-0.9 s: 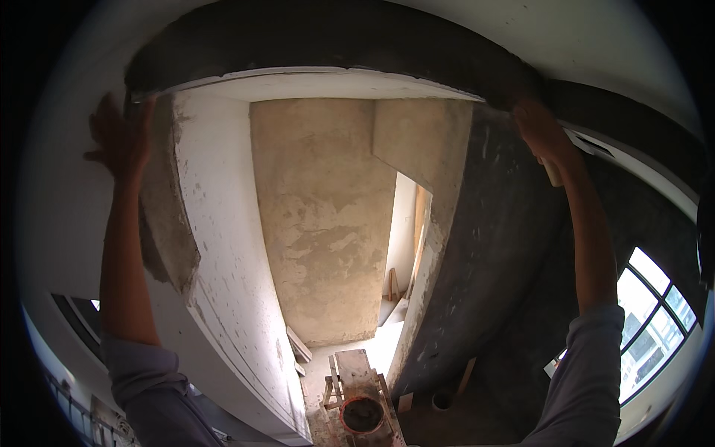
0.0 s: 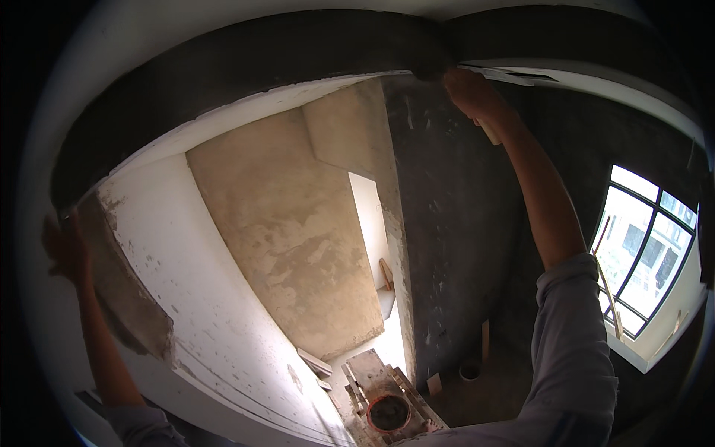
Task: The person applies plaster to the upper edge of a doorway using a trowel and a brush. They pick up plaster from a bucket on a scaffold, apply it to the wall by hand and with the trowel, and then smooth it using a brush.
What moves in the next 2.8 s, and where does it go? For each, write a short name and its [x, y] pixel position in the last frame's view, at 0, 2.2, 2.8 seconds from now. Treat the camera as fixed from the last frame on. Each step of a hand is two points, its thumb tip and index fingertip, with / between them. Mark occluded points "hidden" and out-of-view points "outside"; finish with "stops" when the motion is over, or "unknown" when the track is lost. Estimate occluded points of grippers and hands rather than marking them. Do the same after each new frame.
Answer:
trowel with wooden handle: [449, 83] [116, 167] [488, 341]
left hand: [70, 214]/[45, 217] [82, 198]/[48, 211] [79, 200]/[45, 213]
right hand: [449, 81]/[452, 92] [145, 162]/[145, 155] [471, 314]/[473, 321]

